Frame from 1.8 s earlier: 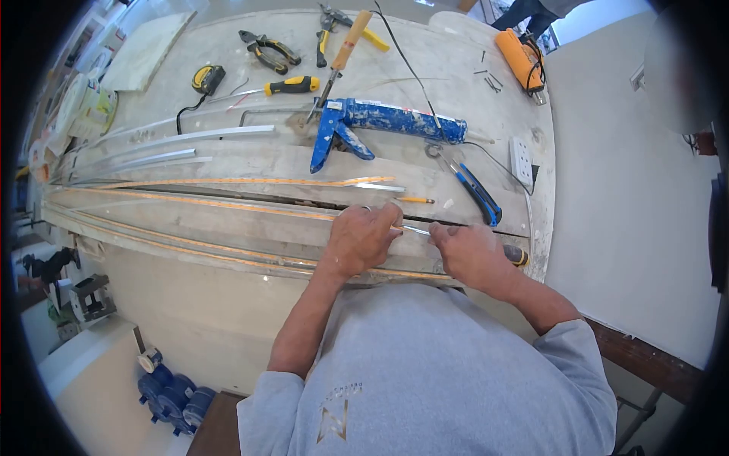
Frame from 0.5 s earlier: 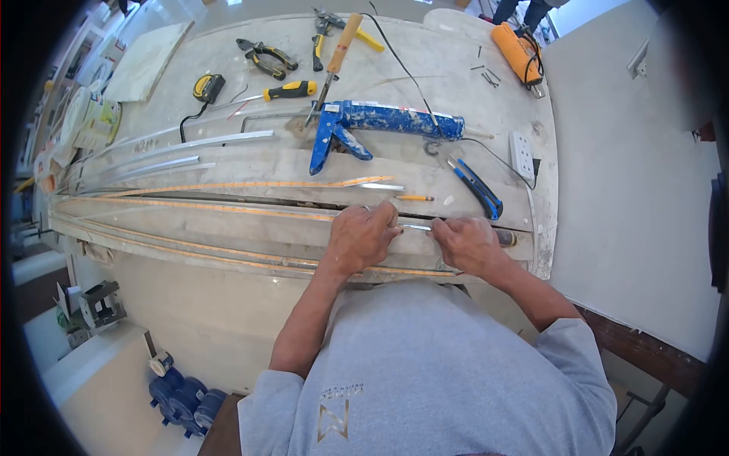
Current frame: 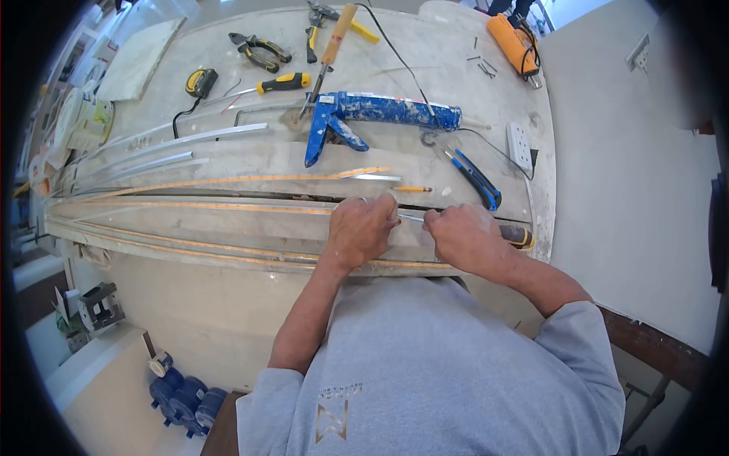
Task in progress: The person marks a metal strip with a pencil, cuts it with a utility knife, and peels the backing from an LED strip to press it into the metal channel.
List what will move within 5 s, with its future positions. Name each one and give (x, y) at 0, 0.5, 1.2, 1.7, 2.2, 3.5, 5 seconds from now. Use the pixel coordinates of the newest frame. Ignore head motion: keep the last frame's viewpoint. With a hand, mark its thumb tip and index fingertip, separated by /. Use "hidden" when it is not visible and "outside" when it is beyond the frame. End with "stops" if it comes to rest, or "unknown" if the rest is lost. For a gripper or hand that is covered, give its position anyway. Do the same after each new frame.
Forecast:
long screwdriver with dark and yellow handle: (467, 228) (559, 271) (447, 193) (454, 203) stops
long metal channel with orange LED strip: (233, 206) (230, 204) (240, 204) (232, 207) (204, 206) (204, 210) (212, 215)
left hand: (397, 219)/(388, 212) (397, 223)/(388, 202) (351, 224)/(374, 190) (340, 222)/(357, 198) (315, 207)/(321, 198) (312, 220)/(310, 210) (331, 227)/(324, 222)
right hand: (427, 228)/(435, 224) (526, 268)/(540, 269) (449, 220)/(474, 202) (463, 364)/(446, 352) (381, 232)/(391, 214) (387, 219)/(390, 208) (402, 241)/(401, 227)

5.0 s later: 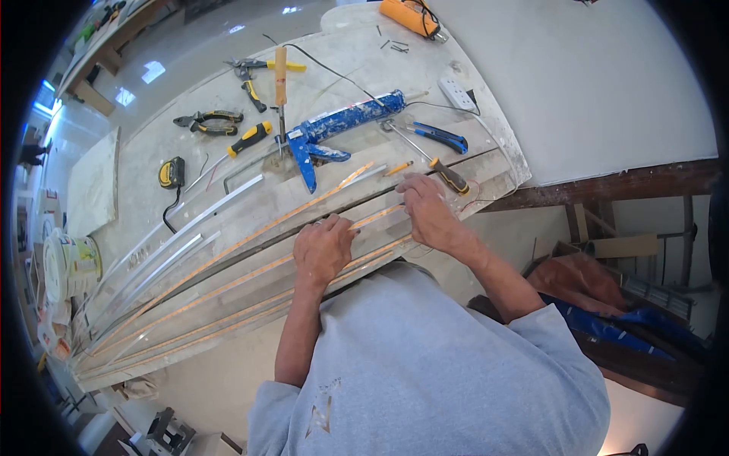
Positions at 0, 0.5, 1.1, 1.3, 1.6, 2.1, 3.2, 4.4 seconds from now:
long screwdriver with dark and yellow handle: (433, 162) (433, 162) (433, 162) (433, 162) (433, 162) (433, 162) (433, 162) (453, 182)
long metal channel with orange LED strip: (251, 275) (251, 277) (237, 282) (244, 280) (249, 275) (270, 266) (267, 264) (264, 263)
left hand: (354, 229)/(346, 229) (354, 230)/(346, 229) (354, 230)/(345, 229) (354, 230)/(345, 229) (350, 230)/(344, 225) (347, 232)/(349, 216) (381, 212)/(384, 207) (381, 212)/(383, 208)
right hand: (414, 210)/(407, 200) (395, 216)/(392, 203) (389, 217)/(388, 216) (389, 211)/(386, 207) (410, 195)/(407, 185) (530, 230)/(511, 233) (403, 208)/(402, 204) (447, 187)/(443, 175)

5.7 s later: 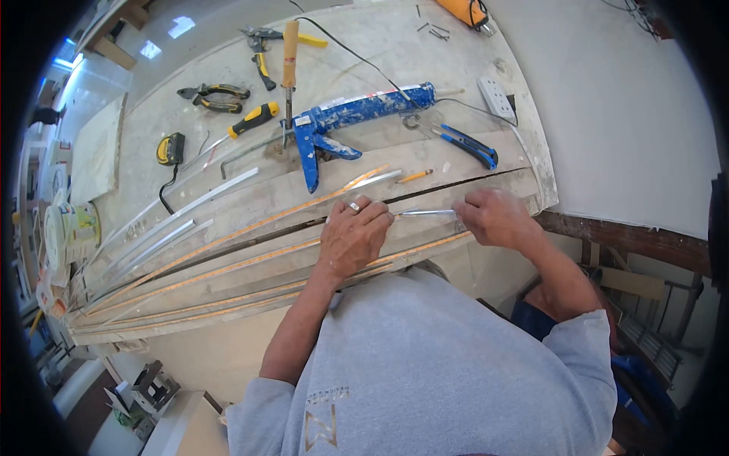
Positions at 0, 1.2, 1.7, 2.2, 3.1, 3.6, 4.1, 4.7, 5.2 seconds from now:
long screwdriver with dark and yellow handle: (456, 212) (455, 203) (453, 206) (440, 169) (438, 182) (444, 194) (423, 218) (425, 203) (425, 203)
long metal channel with orange LED strip: (245, 263) (246, 264) (237, 266) (241, 265) (203, 282) (173, 310) (211, 282) (249, 274) (227, 278)
left hand: (384, 224)/(387, 220) (384, 224)/(387, 218) (384, 223)/(386, 222) (382, 222)/(387, 219) (383, 220)/(380, 214) (383, 228)/(379, 215) (375, 228)/(372, 212) (369, 228)/(371, 217) (341, 240)/(341, 224)
right hand: (467, 214)/(463, 207) (462, 208)/(462, 198) (464, 212)/(462, 202) (440, 186)/(443, 181) (438, 179)/(435, 168) (452, 193)/(462, 198) (443, 266)/(442, 256) (502, 344)/(481, 325) (413, 230)/(411, 211)

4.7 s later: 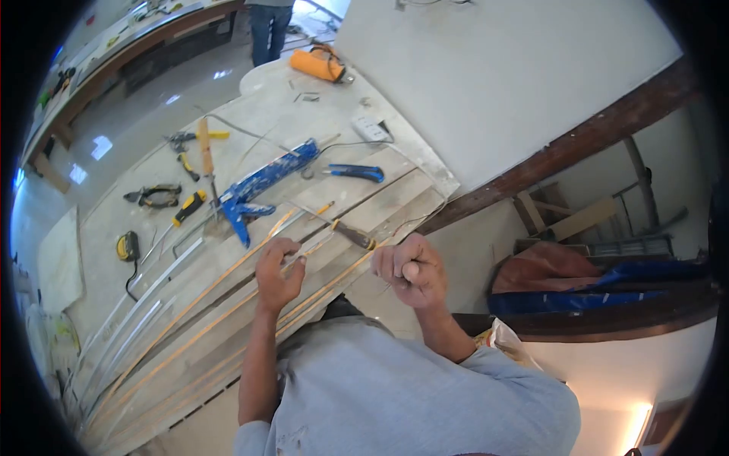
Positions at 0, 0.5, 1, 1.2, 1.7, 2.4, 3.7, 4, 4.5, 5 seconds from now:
long metal channel with orange LED strip: (216, 324) (199, 336) (193, 342) (191, 344) (195, 338) (194, 338) (188, 340) stops
left hand: (298, 257)/(295, 246) (281, 275)/(276, 261) (282, 275)/(278, 267) (285, 273)/(282, 260) (290, 269)/(288, 259) stops
right hand: (418, 266)/(400, 268) (334, 247)/(325, 232) (318, 253)/(311, 247) (317, 253)/(311, 249) (317, 253)/(315, 247) (311, 256)/(314, 245) (307, 253)/(310, 247) (307, 255)/(308, 247) (302, 257)/(307, 253) (305, 257)/(314, 252)

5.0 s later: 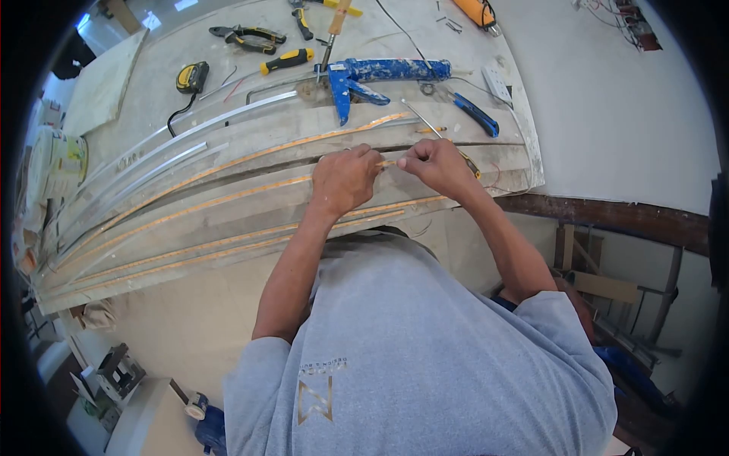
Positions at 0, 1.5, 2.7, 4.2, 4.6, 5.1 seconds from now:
right hand: (400, 164)/(409, 165) (400, 150)/(404, 150) (405, 154)/(406, 155) (404, 157)/(405, 155) (410, 156)/(408, 156) (404, 159)/(405, 156)

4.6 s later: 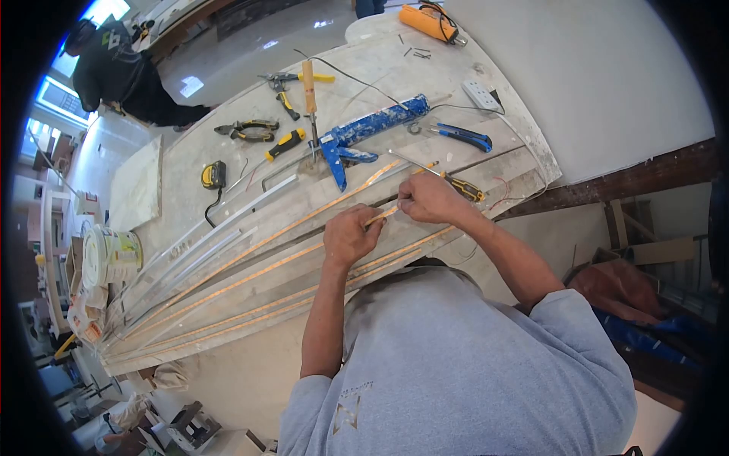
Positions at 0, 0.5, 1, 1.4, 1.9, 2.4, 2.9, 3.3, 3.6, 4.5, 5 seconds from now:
long screwdriver with dark and yellow handle: (443, 174) (443, 174) (443, 174) (443, 174) (443, 174) (429, 169) (446, 179) (451, 198) (449, 202) (452, 198) (444, 192)
long metal channel with orange LED strip: (256, 275) (255, 276) (253, 278) (249, 276) (252, 276) (265, 272) (302, 254) (295, 258) (293, 260) (247, 289) (235, 292)
left hand: (381, 219)/(379, 213) (382, 220)/(379, 211) (380, 222)/(380, 211) (379, 222)/(379, 213) (381, 225)/(381, 215) (389, 222)/(381, 202) (396, 224)/(398, 215) (394, 229)/(396, 215) (392, 232)/(393, 217) (394, 232)/(390, 218) (389, 228)/(389, 217)
right hand: (406, 201)/(407, 200) (401, 206)/(404, 201) (399, 216)/(397, 206) (407, 219)/(403, 217) (406, 222)/(402, 215) (429, 177)/(426, 165) (440, 177)/(425, 170) (451, 200)/(420, 195) (447, 202)/(418, 201) (435, 204)/(441, 207) (434, 202)/(437, 197)

